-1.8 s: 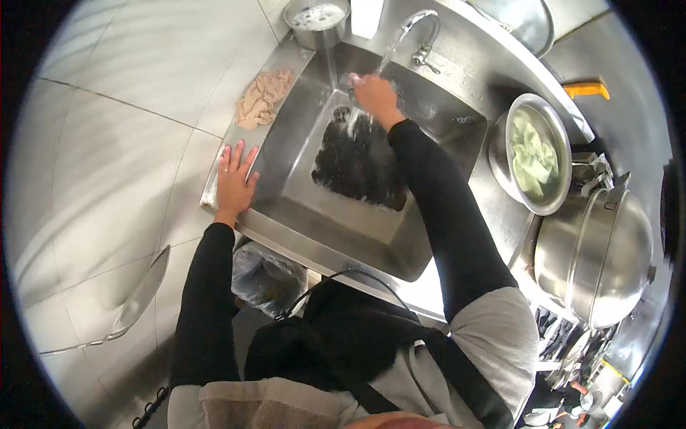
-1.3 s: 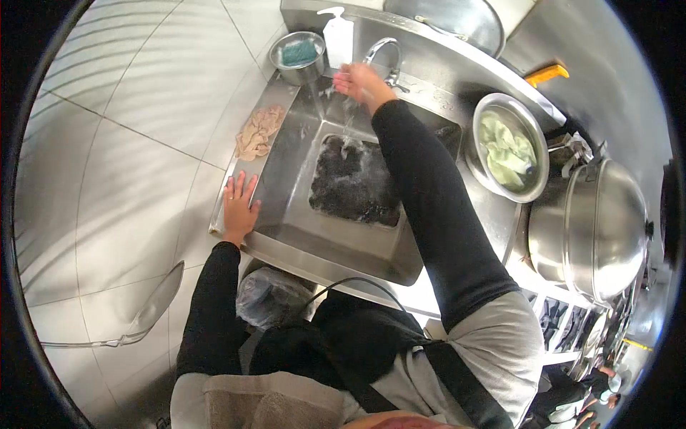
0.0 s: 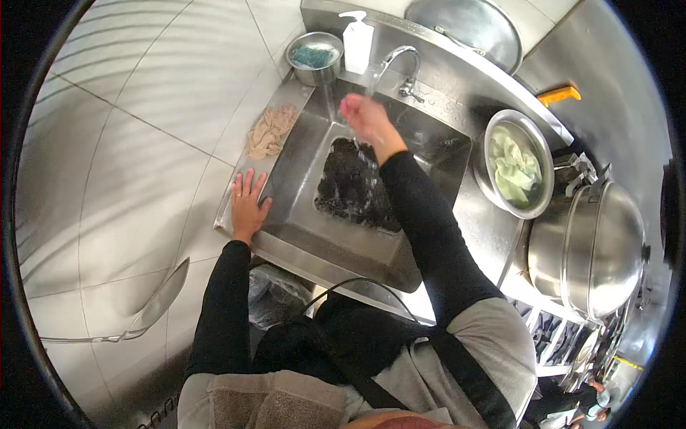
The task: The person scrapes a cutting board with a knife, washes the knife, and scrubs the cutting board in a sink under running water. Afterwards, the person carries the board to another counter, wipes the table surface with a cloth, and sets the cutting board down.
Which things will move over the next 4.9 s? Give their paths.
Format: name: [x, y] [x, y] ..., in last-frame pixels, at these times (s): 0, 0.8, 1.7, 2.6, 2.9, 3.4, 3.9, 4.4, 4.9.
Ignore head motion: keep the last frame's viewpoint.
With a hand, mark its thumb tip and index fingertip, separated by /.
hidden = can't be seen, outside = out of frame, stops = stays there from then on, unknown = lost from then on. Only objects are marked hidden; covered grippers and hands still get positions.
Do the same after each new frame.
white cutting board with blackened underside: [357, 186] [354, 182] [348, 184] [359, 204] [342, 159] [361, 146] [394, 151] [392, 154] [378, 157]
chrome gooseneck faucet: [407, 66] [407, 66] [407, 66] [407, 66] [407, 66] [407, 85] [412, 77] stops
left hand: [267, 199]/[263, 174] [267, 194]/[264, 173] [267, 194]/[267, 173] [322, 171]/[323, 172] [324, 153]/[317, 140] [329, 153]/[332, 134] [377, 148]/[377, 137] [375, 157]/[370, 146] [365, 165]/[358, 154]
right hand: [354, 96]/[349, 95] [370, 159]/[381, 146] [356, 171]/[355, 155] [363, 231]/[366, 225] [341, 211]/[345, 202] [404, 50]/[404, 48] [368, 99]/[362, 98] [379, 93]/[378, 96] [372, 86]/[371, 88]

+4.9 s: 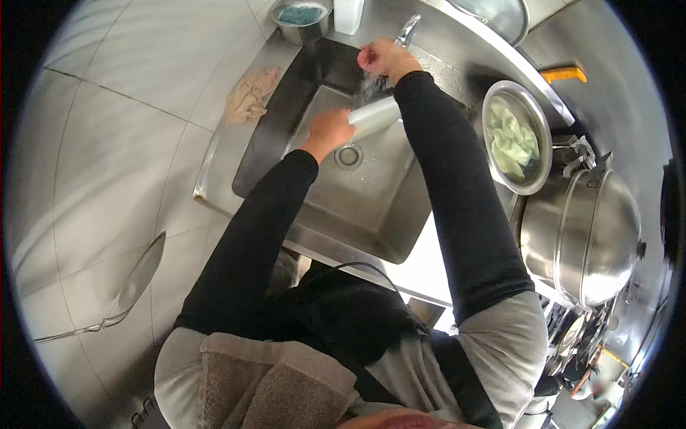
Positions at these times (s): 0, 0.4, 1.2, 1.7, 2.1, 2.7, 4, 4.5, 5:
white cutting board with blackened underside: [367, 118] [357, 124] [345, 159] [336, 143] [342, 126] [338, 140] [366, 150] [364, 160] [401, 194]
chrome gooseneck faucet: [407, 31] [407, 31] [407, 31] [407, 31] [407, 31] [407, 31] [404, 36] [428, 55] [428, 55]
left hand: [353, 128]/[346, 116] [348, 118]/[333, 111] [317, 182]/[313, 172] [316, 153]/[310, 143] [316, 135]/[310, 120] [311, 151]/[303, 135] [324, 152]/[330, 140] [330, 161]/[334, 146] [386, 168]/[396, 135]
right hand: [363, 46]/[362, 48] [365, 58]/[350, 60] [301, 133]/[305, 115] [371, 116]/[368, 115] [360, 78]/[365, 70] [360, 86]/[367, 89] [400, 73]/[403, 69] [420, 131]/[419, 124] [406, 220]/[397, 209]

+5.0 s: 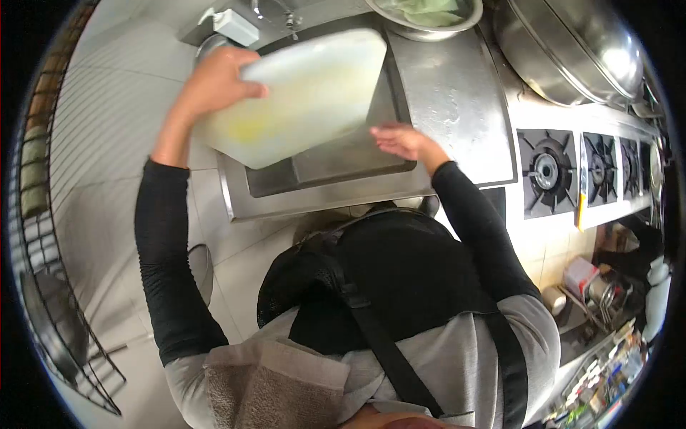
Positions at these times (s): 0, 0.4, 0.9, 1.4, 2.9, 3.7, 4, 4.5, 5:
white cutting board with blackened underside: [298, 99] [337, 51] [419, 77] [490, 105] [496, 401] [528, 397] stops
pale green wiping cloth: hidden hidden hidden hidden outside outside outside outside [525, 427]
left hand: [261, 92]/[259, 71] [237, 90]/[221, 70] [339, 127]/[329, 130] [391, 107]/[390, 100] [553, 409]/[552, 410] [553, 393]/[548, 390] [549, 397]/[547, 391] [544, 399]/[545, 390] [530, 403]/[545, 398]
right hand: [375, 124]/[378, 125] [447, 34]/[434, 25] [509, 86]/[515, 77] [583, 174]/[566, 148] [480, 404]/[488, 395] [506, 423]/[504, 420] outside outside [523, 426]/[524, 426]

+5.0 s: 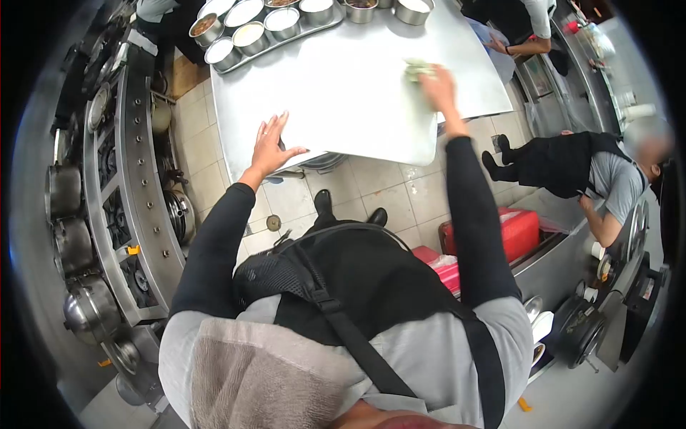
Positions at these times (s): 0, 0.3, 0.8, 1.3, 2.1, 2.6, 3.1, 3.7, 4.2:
pale green wiping cloth: [419, 72] [310, 107] [309, 120] [298, 117] [366, 64] [324, 72] [318, 115] [320, 131] [493, 159]
left hand: [306, 151]/[287, 114] [301, 149]/[290, 127] stops
right hand: [417, 79]/[425, 72] [330, 109]/[321, 105] [331, 120]/[327, 116] [307, 113]/[302, 109] [363, 71]/[355, 65] [339, 81]/[331, 71] [318, 124]/[315, 112] [311, 141]/[307, 134] [492, 154]/[500, 146]

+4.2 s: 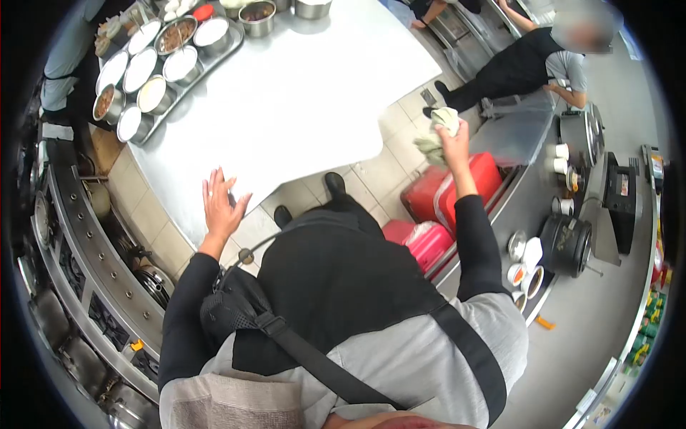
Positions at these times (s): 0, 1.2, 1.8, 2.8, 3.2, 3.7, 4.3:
white cutting board with blackened underside: [300, 118] [300, 118] [300, 118] [280, 120] [295, 114] [315, 43] [292, 33]
pale green wiping cloth: [438, 133] [294, 91] [185, 206] [385, 194] [382, 165] outside [272, 101]
left hand: [246, 195]/[233, 180] [246, 188]/[220, 167] [202, 265]/[183, 265] [240, 214]/[216, 197] [249, 196]/[236, 166] [280, 75]/[269, 50] [238, 88]/[228, 70]
right hand: [436, 128]/[442, 117] [287, 104]/[279, 97] [198, 197]/[191, 201] [385, 167]/[368, 175] [381, 131]/[368, 132] outside [287, 103]/[285, 95]

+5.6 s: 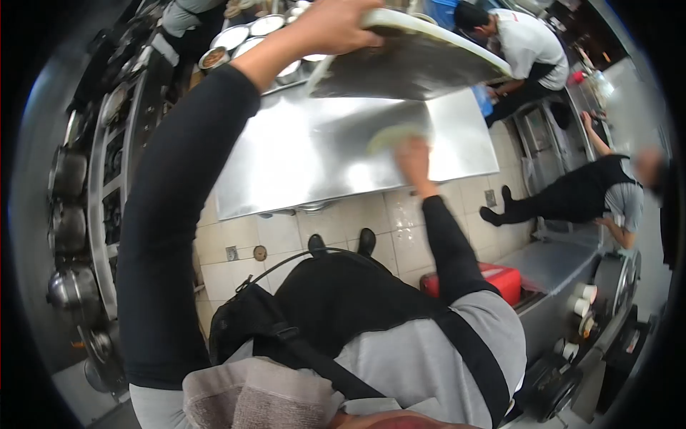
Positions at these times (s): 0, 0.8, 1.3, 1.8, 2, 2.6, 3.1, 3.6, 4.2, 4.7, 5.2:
white cutting board with blackened underside: [407, 59] [407, 60] [372, 77] [349, 84] [367, 75] [336, 90] [305, 92] [328, 92] [306, 90] [288, 101] [284, 122]
pale green wiping cloth: [394, 139] [356, 105] [338, 185] [413, 66] [265, 76] [337, 168] [377, 101] [444, 69] [470, 135] [435, 164] [277, 190]
left hand: [377, 41]/[375, 10] [379, 23]/[394, 1] [333, 44]/[332, 22] [280, 78]/[281, 57] [271, 79]/[278, 58] [245, 105]/[247, 83] [198, 141]/[195, 122] [202, 156]/[196, 142] [193, 131]/[191, 117] [208, 108]/[208, 93] [214, 110]/[216, 94]
right hand: [396, 149]/[401, 144] [324, 106]/[327, 105] [340, 199]/[334, 187] [409, 67]/[423, 55] [285, 92]/[282, 70] [354, 175]/[349, 166] [395, 114]/[390, 106] [437, 77]/[436, 67] [459, 144]/[466, 134] [424, 159]/[434, 149] [293, 212]/[282, 185]

